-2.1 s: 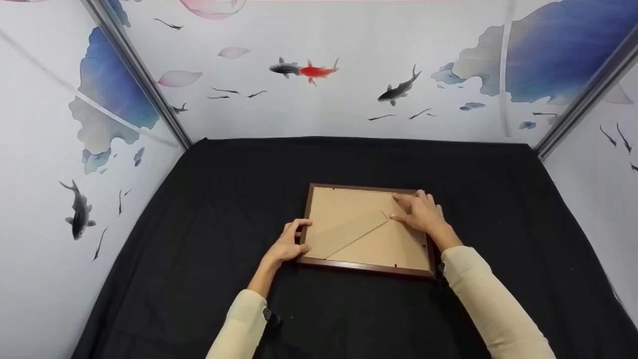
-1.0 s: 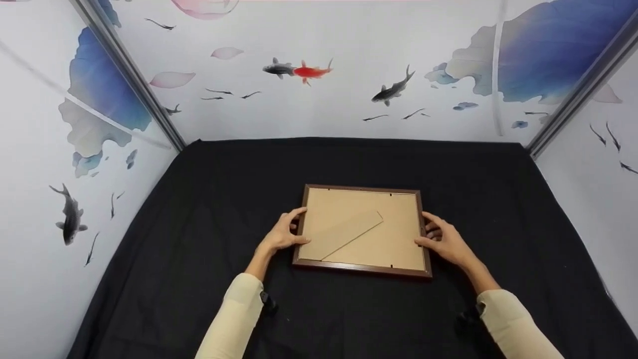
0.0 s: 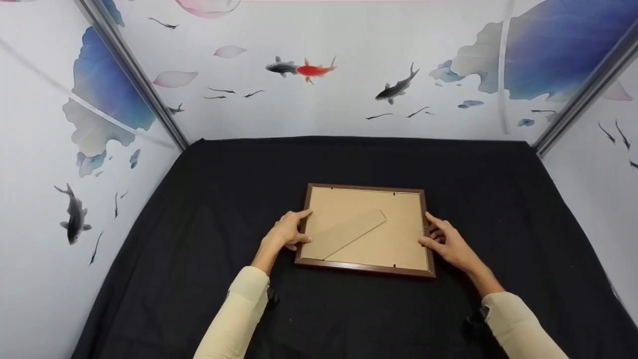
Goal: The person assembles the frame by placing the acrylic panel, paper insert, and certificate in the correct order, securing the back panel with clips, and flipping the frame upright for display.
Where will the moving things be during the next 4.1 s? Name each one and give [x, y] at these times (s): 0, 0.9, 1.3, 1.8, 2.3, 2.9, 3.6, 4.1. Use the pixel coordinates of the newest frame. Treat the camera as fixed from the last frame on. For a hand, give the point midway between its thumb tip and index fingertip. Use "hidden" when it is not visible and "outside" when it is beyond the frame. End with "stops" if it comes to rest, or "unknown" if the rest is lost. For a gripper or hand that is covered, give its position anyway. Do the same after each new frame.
left hand: [317, 225] [335, 199] [336, 199] [336, 199] [338, 200] [333, 202] [323, 218] [339, 193]
right hand: [426, 228] [426, 228] [427, 227] [428, 227] [427, 227] [426, 227] [405, 218] [368, 212]

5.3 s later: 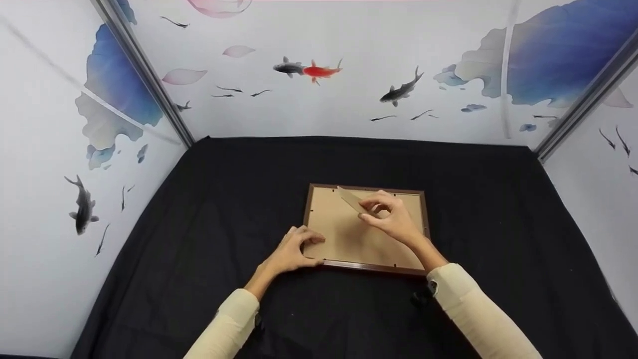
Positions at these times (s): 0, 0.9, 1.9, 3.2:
left hand: [329, 251] [331, 246] [305, 235] [311, 224]
right hand: [365, 211] [368, 209] [372, 213] [429, 238]

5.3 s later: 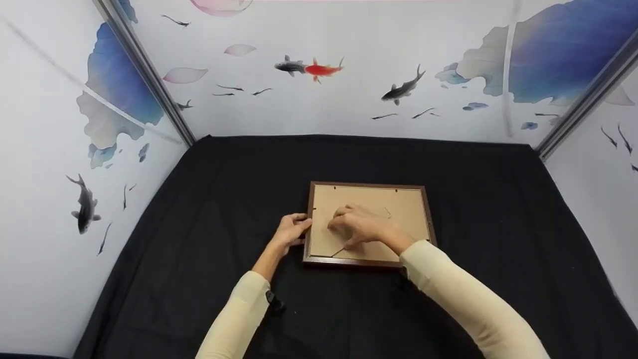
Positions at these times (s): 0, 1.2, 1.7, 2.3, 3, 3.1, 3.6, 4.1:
brown wooden picture frame: [370, 223] [357, 194] [334, 155] [332, 161] stops
left hand: [314, 219] [306, 180] [302, 154] [312, 163] [318, 167] [317, 168] [321, 169] [328, 167]
right hand: [343, 237] [413, 182] [444, 170] [442, 179] [449, 182] stops

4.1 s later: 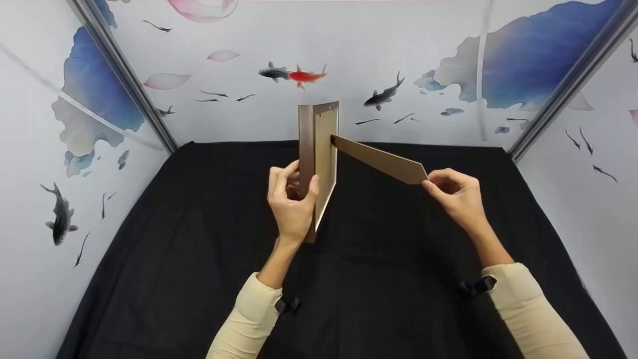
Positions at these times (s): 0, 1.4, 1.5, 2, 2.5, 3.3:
brown wooden picture frame: [320, 167] [354, 179] [360, 176] [379, 184] [363, 185] [367, 178]
right hand: [429, 184] [407, 130] [418, 126] [452, 138] [443, 194] [434, 192]

